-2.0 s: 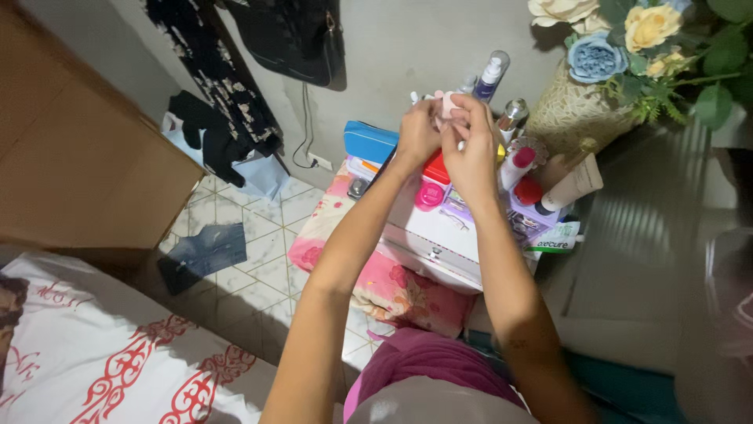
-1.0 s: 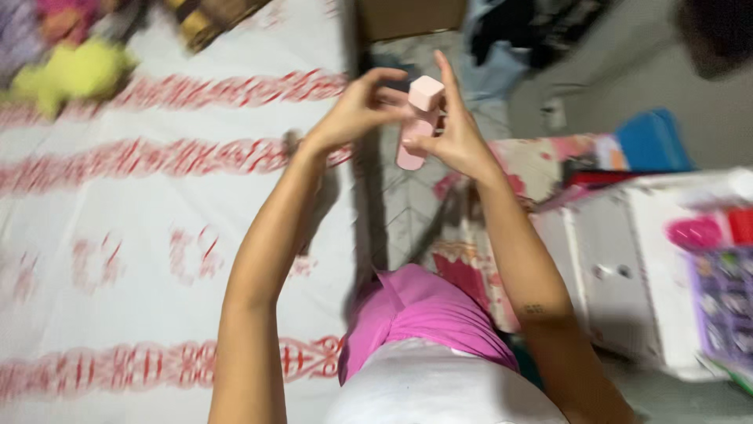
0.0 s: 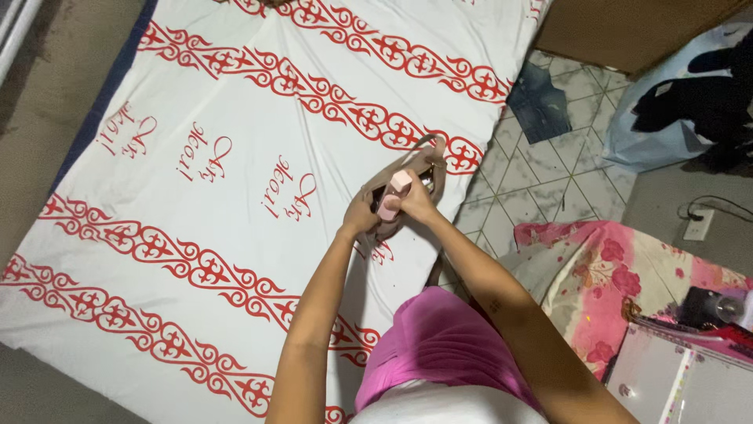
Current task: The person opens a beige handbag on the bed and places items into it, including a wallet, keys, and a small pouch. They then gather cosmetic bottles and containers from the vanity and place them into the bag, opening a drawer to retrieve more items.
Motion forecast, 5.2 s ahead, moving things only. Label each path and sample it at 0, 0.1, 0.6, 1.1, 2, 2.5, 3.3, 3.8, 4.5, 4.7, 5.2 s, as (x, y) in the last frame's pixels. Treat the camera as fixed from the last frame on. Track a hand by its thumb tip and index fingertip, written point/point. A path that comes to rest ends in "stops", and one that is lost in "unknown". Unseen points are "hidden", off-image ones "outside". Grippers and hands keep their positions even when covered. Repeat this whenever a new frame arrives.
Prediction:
pink perfume bottle: (395, 194) (392, 190) (385, 209) (396, 218) (417, 234) stops
beige handbag: (400, 188) (404, 186) (407, 191) (412, 200) stops
white drawer: (641, 386) (641, 386) (641, 386) (641, 386) (641, 386) (635, 389) (599, 354) (613, 367) (625, 394) stops
teal and white wipes pack: hidden hidden hidden hidden hidden hidden (628, 342) (628, 342) (625, 360) stops
left hand: (379, 215)/(372, 187) (380, 215)/(373, 187) (390, 223)/(380, 189) (489, 201)/(498, 178) (681, 415)/(675, 399) (629, 385)/(622, 372) (556, 345)/(553, 335) (572, 346)/(567, 333) (593, 342)/(610, 336) (583, 340)/(607, 329) (599, 337)/(604, 328)
right hand: (385, 202)/(395, 177) (382, 203)/(389, 178) (384, 225)/(378, 201) (488, 206)/(486, 195) outside (639, 421)/(656, 420) (602, 417)/outside (585, 405)/(598, 408) (592, 398)/(609, 396) (602, 398)/(629, 401) (599, 398)/(619, 396)

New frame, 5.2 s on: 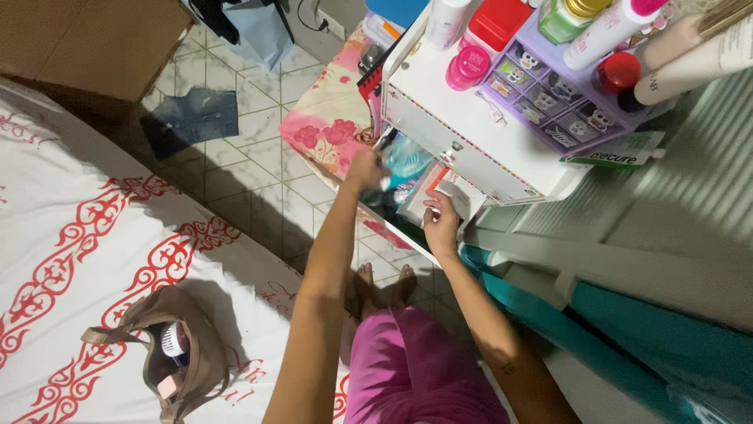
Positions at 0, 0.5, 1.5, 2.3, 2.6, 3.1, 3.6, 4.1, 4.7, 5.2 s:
white drawer: (418, 198) (418, 198) (418, 198) (407, 177) (414, 181) (415, 171) (423, 163) (415, 155) stops
small gold keychain: (366, 137) (366, 137) (366, 137) (366, 137) (366, 137) (366, 137) (366, 137) (364, 140) (372, 157) (371, 156)
left hand: (389, 174)/(381, 166) (397, 158)/(387, 153) (412, 200)/(398, 180) (369, 180)/(355, 177) (392, 171)/(392, 168) (401, 164)/(403, 155) (411, 170)/(409, 145) (367, 162)/(370, 140) (377, 164)/(369, 157) (374, 158)/(374, 162)
right hand: (429, 211)/(428, 192) (416, 207)/(418, 194) (415, 208)/(416, 191) (406, 217)/(398, 188) (418, 208)/(413, 179) (417, 194)/(421, 177) (422, 180)/(430, 165) (411, 192)/(413, 166) (418, 193)/(433, 183) (414, 168)/(427, 167)

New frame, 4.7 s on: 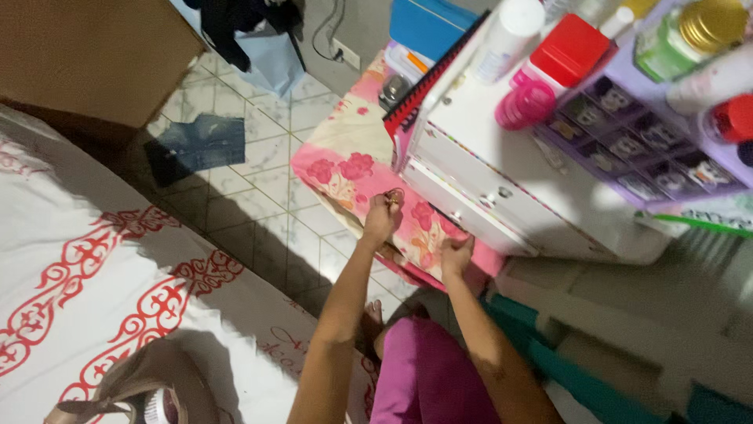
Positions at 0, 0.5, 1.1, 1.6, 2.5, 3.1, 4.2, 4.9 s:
beige handbag: (153, 386) (153, 386) (153, 386) (153, 386) (153, 386) (139, 409) outside outside
white drawer: (461, 214) (461, 214) (461, 214) (459, 214) (445, 207) stops
small gold keychain: (393, 198) (393, 198) (390, 201) (391, 191) (76, 386) outside outside outside
black cosmetic tube: (447, 219) (438, 209) (398, 207) (398, 205) (168, 309) outside hidden hidden
left hand: (397, 203)/(387, 196) (395, 199)/(395, 202) (389, 199)/(394, 199) (387, 195)/(396, 199) (100, 384)/(102, 373) outside outside outside
right hand: (445, 237)/(462, 226) (441, 209)/(456, 208) (396, 233)/(399, 227) (442, 214)/(452, 197) (183, 288)/(178, 269) outside outside outside

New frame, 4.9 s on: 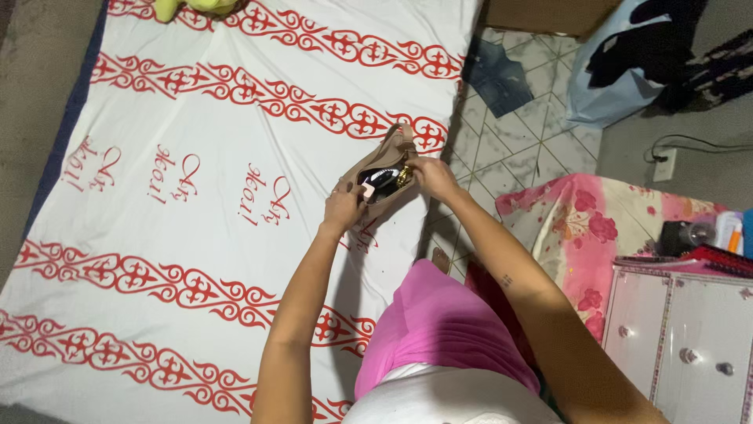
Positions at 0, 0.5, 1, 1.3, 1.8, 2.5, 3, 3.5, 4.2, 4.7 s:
left hand: (364, 205)/(363, 189) (493, 188)/(500, 181) (740, 351)/outside outside outside outside outside outside outside outside
right hand: (414, 172)/(406, 162) (504, 193)/(504, 185) outside outside outside outside outside outside outside outside

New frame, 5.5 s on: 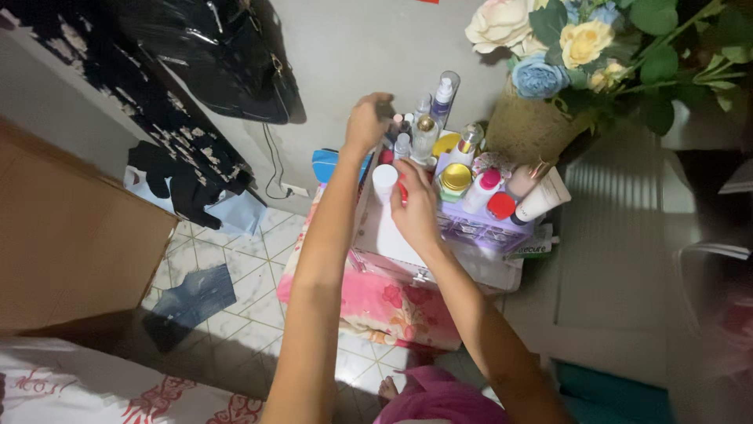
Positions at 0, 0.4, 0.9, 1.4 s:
blue and white toothbrush: (383, 132) (382, 129) (337, 172) (199, 357)
left hand: (387, 124)/(386, 101) (388, 134)/(381, 123) (334, 171)/(317, 139) (192, 367)/(159, 356)
right hand: (399, 188)/(399, 164) (391, 190)/(387, 169) (363, 204)/(368, 177) (206, 352)/(197, 343)

